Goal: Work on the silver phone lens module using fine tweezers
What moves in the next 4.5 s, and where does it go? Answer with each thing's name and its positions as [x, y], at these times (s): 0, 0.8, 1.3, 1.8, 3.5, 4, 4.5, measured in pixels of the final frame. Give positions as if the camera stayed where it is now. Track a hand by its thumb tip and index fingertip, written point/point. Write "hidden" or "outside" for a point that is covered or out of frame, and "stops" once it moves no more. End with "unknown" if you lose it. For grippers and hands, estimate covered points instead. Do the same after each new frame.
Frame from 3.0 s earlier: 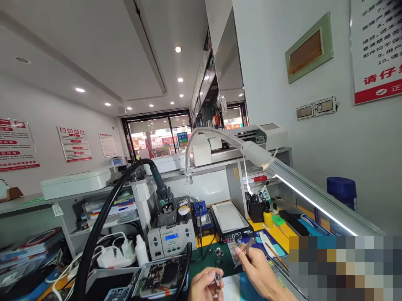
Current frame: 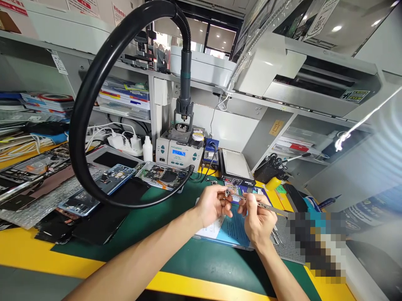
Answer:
fine metal tweezers: [261, 205] [260, 204] [260, 204] [260, 203] [247, 193] stops
right hand: [245, 196]/[243, 195] [242, 196]/[241, 195] [243, 196]/[241, 194] [244, 195]/[242, 194] [247, 185]/[239, 187] stops

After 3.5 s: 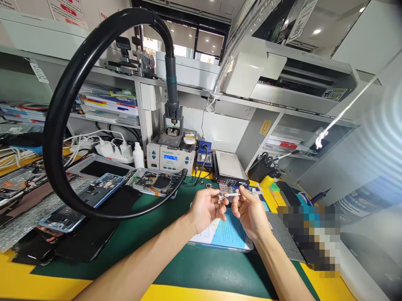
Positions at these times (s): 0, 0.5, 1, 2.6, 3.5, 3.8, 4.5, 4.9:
silver phone lens module: hidden [221, 196] [221, 196] [218, 194] [222, 199] [223, 197] [218, 194] [214, 185]
right hand: [240, 186]/[232, 188] [240, 185]/[232, 188] [239, 186]/[232, 188] [231, 189]/[227, 188] [233, 190]/[228, 189] [234, 190]/[229, 189] [236, 187]/[231, 188] [233, 192]/[227, 194]

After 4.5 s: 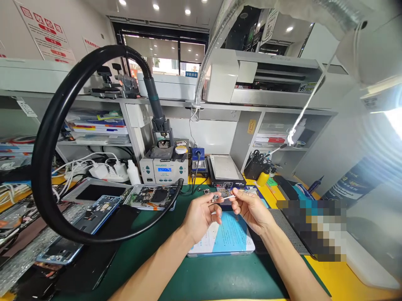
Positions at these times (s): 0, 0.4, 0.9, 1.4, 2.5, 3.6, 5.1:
silver phone lens module: [215, 199] [209, 191] [203, 198] [208, 202] [218, 205] stops
fine metal tweezers: [235, 196] [237, 197] [235, 203] [242, 195] [251, 196] [249, 198] [237, 200]
left hand: [214, 190]/[219, 193] [205, 185]/[208, 185] [200, 189]/[204, 190] [205, 197]/[212, 197] [216, 203]/[222, 202] [217, 202]/[223, 204] [218, 203]/[227, 208]
right hand: [232, 189]/[228, 190] [228, 195]/[223, 197] [222, 211]/[220, 213] [234, 192]/[230, 196] [240, 195]/[238, 195] [237, 197]/[235, 198] [229, 194]/[229, 201]

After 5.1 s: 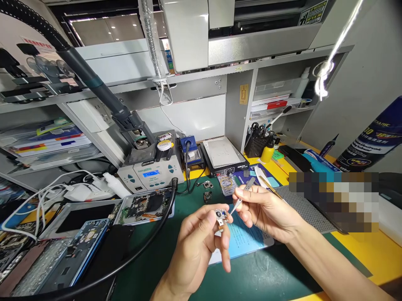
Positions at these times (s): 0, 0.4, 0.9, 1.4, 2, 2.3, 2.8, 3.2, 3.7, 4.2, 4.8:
silver phone lens module: [220, 216] [214, 212] [214, 211] [216, 212] [215, 211] [211, 207] [212, 209] stops
fine metal tweezers: [242, 195] [248, 191] [248, 193] [245, 192] [243, 193] [247, 193] [252, 192] [251, 193] [249, 191] [247, 191] [247, 187]
left hand: [218, 211]/[232, 211] [208, 203]/[228, 207] [206, 202]/[226, 206] [209, 204]/[227, 208] [207, 200]/[226, 209] [204, 199]/[220, 209] [205, 199]/[223, 216] [206, 200]/[220, 209] [206, 199]/[219, 209] [205, 199]/[220, 208] [208, 204]/[217, 201]
right hand: [232, 189]/[233, 199] [239, 187]/[239, 201] [237, 193]/[234, 200] [235, 188]/[235, 205] [234, 186]/[234, 203] [236, 194]/[233, 198] [236, 197]/[232, 195] [235, 195]/[233, 196] [235, 194]/[232, 194] [234, 190]/[234, 194] [235, 184]/[233, 189]

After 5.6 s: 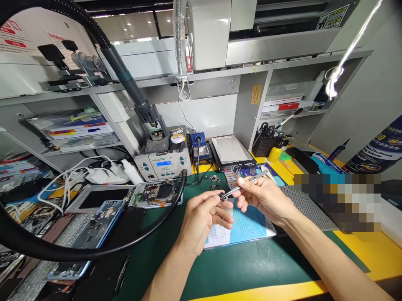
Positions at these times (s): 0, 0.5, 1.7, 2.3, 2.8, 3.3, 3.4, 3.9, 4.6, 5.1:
silver phone lens module: [223, 196] [217, 194] [233, 220] hidden hidden [219, 202] [218, 198] [223, 202] [227, 208] [229, 212]
fine metal tweezers: [246, 184] [254, 184] [251, 234] [275, 236] [285, 241] [284, 244] [283, 244] [265, 240] [258, 253] [257, 254]
left hand: [219, 196]/[225, 192] [215, 192]/[218, 188] [239, 218]/[241, 225] [237, 210]/[233, 217] [234, 210]/[231, 210] [225, 206]/[228, 196] [225, 205]/[224, 188] [226, 210]/[228, 195] [229, 218]/[235, 202] [232, 220]/[239, 206]
right hand: [236, 180]/[234, 192] [272, 183]/[235, 175] [247, 238]/[240, 223] [275, 241]/[266, 222] [287, 244]/[276, 228] [276, 229]/[269, 222] [273, 230]/[267, 223] [254, 230]/[246, 229] [243, 224]/[237, 237] [242, 225]/[237, 241]

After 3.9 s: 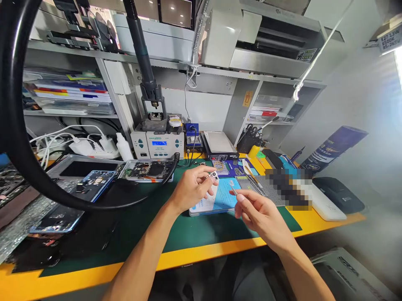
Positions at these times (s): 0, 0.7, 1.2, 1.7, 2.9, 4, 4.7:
fine metal tweezers: [242, 201] [236, 209] [236, 209] [236, 211] [235, 207] [236, 200] [239, 211]
left hand: [215, 180]/[218, 171] [218, 184]/[224, 174] [221, 184]/[226, 176] [220, 184]/[226, 176] [222, 186]/[223, 178] [223, 184]/[222, 179] [223, 185]/[225, 177]
right hand: [236, 194]/[229, 196] [228, 190]/[221, 201] [227, 190]/[222, 203] [227, 191]/[221, 203] [225, 191]/[226, 204] [229, 190]/[229, 195] [230, 189]/[225, 204]

